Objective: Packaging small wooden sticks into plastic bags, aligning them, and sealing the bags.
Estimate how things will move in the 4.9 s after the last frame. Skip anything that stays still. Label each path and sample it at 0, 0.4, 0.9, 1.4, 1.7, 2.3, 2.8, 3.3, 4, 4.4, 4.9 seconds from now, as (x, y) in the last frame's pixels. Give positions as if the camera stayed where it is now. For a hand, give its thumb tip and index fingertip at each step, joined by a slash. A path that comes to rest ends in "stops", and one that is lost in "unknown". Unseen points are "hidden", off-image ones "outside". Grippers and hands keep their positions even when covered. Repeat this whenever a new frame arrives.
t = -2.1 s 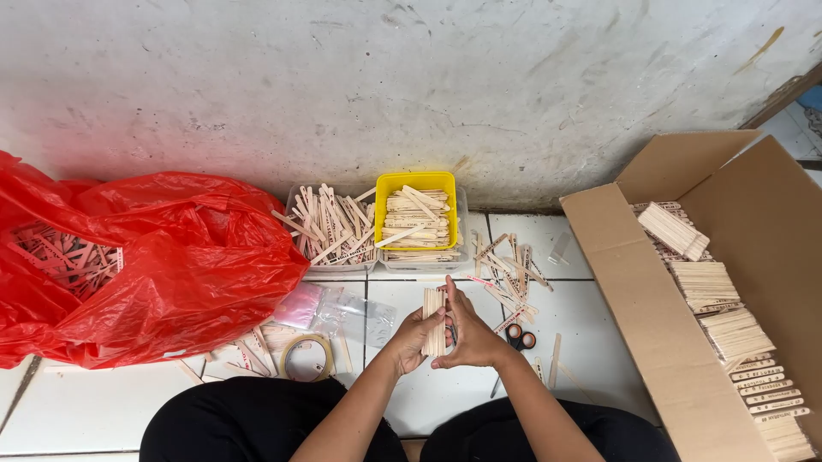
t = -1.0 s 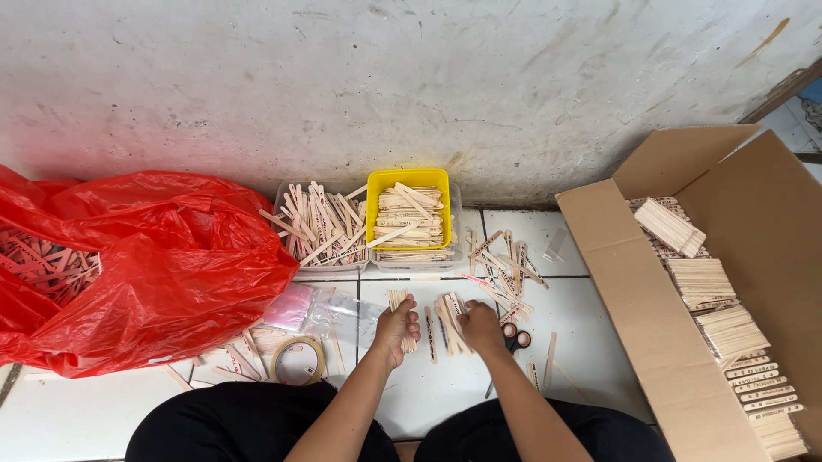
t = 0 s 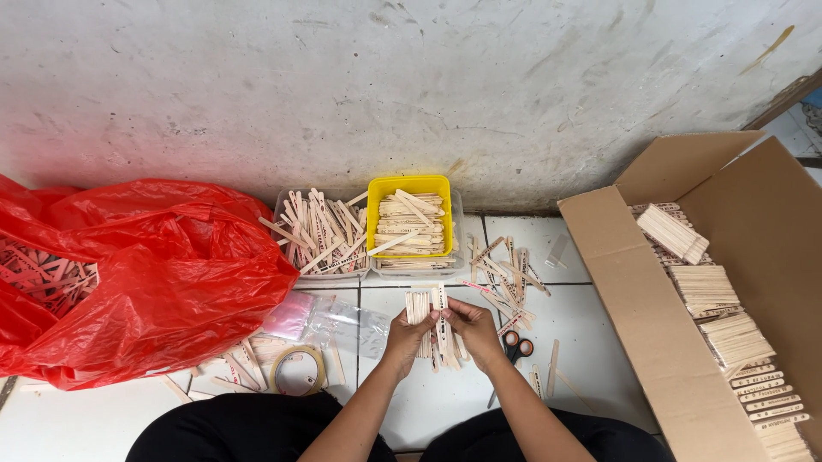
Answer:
left hand: (438, 312)/(433, 313) (443, 313)/(434, 312) (436, 311)/(428, 311) (431, 306)/(426, 309) (421, 304)/(420, 308) (419, 298)/(417, 298) (436, 317)/(434, 315) (430, 310)/(432, 313) (433, 308)/(435, 319) (435, 321)/(438, 324) (437, 308)/(435, 317)
right hand: (445, 313)/(443, 301) (444, 314)/(436, 300) (439, 321)/(438, 308) (436, 322)/(437, 305) (437, 324)/(439, 305) (419, 344)/(421, 304) (419, 380)/(433, 284) (414, 382)/(430, 285) (417, 388)/(428, 282) (420, 372)/(419, 293) (419, 378)/(434, 282)

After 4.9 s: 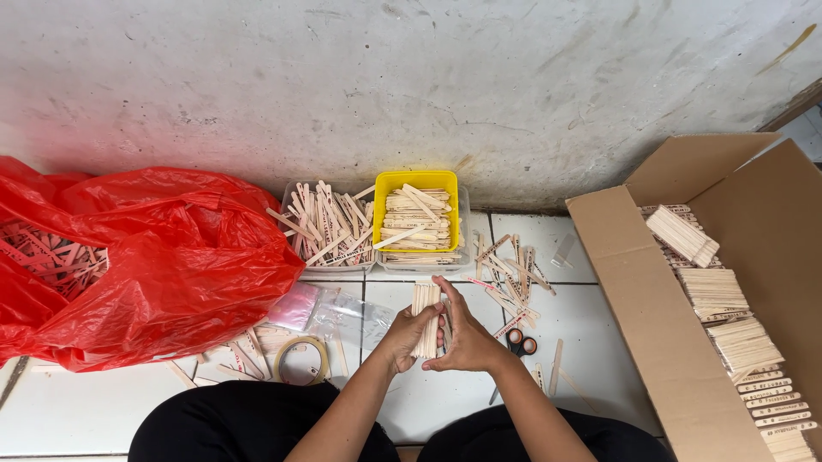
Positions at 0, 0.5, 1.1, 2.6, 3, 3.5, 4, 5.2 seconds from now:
bundle of wooden sticks: (425, 321) (403, 310) (399, 312) (416, 313) (415, 314) (410, 314) (416, 322) (408, 315)
left hand: (443, 305)/(440, 313) (418, 294)/(416, 301) (414, 298)/(409, 305) (432, 306)/(427, 308) (429, 306)/(426, 310) (426, 301)/(422, 304) (438, 319)/(433, 316) (427, 304)/(414, 309)
right hand: (423, 373)/(440, 278) (439, 337)/(453, 288) (457, 323)/(461, 319) (433, 307)/(437, 290) (432, 312)/(423, 297) (418, 331)/(426, 297) (413, 370)/(442, 276) (427, 317)/(425, 310)

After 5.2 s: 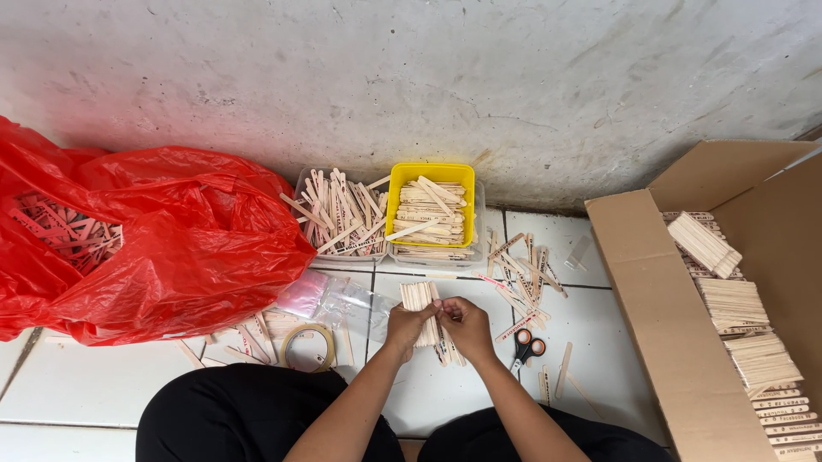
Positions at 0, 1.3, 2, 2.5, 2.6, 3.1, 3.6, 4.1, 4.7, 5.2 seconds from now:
bundle of wooden sticks: (421, 313) (430, 323) (410, 296) (428, 300) (427, 301) (418, 297) (421, 297) (426, 299) (460, 300) (437, 319)
left hand: (441, 304)/(427, 308) (450, 328)/(443, 313) (408, 289)/(424, 286) (412, 278)/(418, 265) (402, 275)/(409, 269) (374, 272)/(398, 273) (392, 281)/(400, 275) (390, 286)/(407, 275) (366, 332)/(362, 328) (356, 302)/(358, 306)
right hand: (440, 317)/(439, 309) (434, 371)/(446, 278) (420, 308)/(434, 299) (444, 294)/(447, 298) (440, 294)/(443, 296) (440, 294)/(442, 282) (442, 289)/(444, 279) (438, 286)/(444, 291) (472, 284)/(481, 292) (444, 304)/(452, 308)

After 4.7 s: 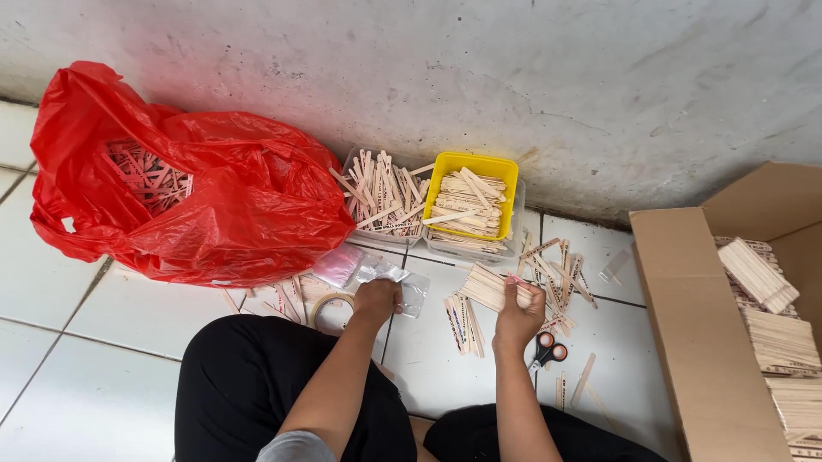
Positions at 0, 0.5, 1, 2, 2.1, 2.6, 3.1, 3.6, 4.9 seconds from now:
bundle of wooden sticks: (497, 290) (472, 305) (435, 313) (445, 303) (453, 299) (485, 288) (478, 288) (482, 288) (498, 281)
small clear plastic bag: (389, 284) (390, 283) (389, 274) (384, 258) (390, 252) (399, 264) (412, 262) (430, 268) (440, 269)
left hand: (399, 312)/(397, 307) (395, 280)/(397, 285) (390, 269)/(387, 266) (378, 246)/(375, 244) (376, 239)/(383, 247) (410, 247)/(407, 247) (412, 250)/(411, 246) (424, 254)/(424, 252) (435, 258)/(436, 253)
right hand: (511, 276)/(519, 285) (480, 292)/(488, 297) (442, 299)/(449, 303) (453, 291)/(459, 295) (461, 288)/(467, 291) (498, 277)/(503, 280) (485, 271)/(494, 271) (492, 267)/(501, 268) (509, 267)/(521, 270)

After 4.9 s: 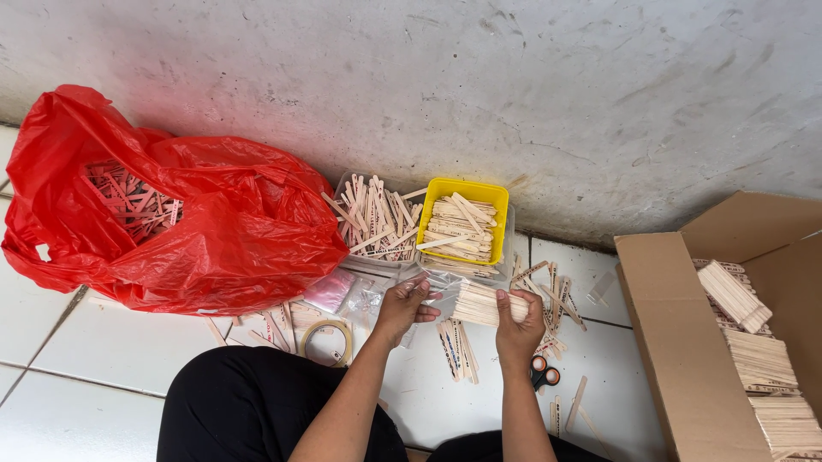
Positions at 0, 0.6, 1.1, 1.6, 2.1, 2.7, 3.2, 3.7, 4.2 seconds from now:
bundle of wooden sticks: (489, 304) (493, 304) (481, 311) (471, 309) (447, 305) (425, 304) (412, 299) stops
small clear plastic bag: (430, 291) (434, 286) (430, 298) (428, 295) (436, 298) (423, 301) (412, 299) stops
left hand: (425, 281)/(425, 275) (434, 288)/(422, 268) (435, 294)/(430, 285) (443, 302)/(423, 275) (461, 308)/(473, 311) (409, 283)/(417, 282) (421, 286)/(422, 271) (420, 282)/(423, 284) (418, 287)/(408, 287)
right hand: (500, 290)/(511, 294) (510, 293)/(519, 299) (492, 306)/(504, 306) (487, 307)/(493, 310) (473, 314)/(472, 301) (441, 314)/(444, 299) (433, 328)/(443, 288) (439, 319)/(441, 290) (439, 318)/(437, 299)

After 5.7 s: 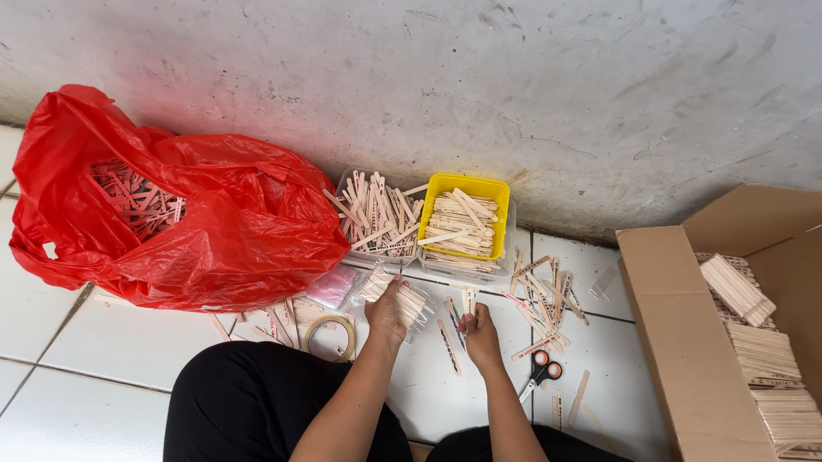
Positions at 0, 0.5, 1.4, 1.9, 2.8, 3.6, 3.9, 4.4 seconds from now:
few printed wooden sticks: (469, 307) (463, 314) (456, 306) (463, 308) (465, 314) (470, 311) (455, 317) (456, 319)
right hand: (471, 313)/(464, 311) (470, 306)/(452, 299) (460, 308)/(445, 300) (465, 305)/(451, 304) (468, 306)/(452, 297) (467, 304)/(467, 286) (459, 321)/(454, 314) (450, 322)/(448, 308)

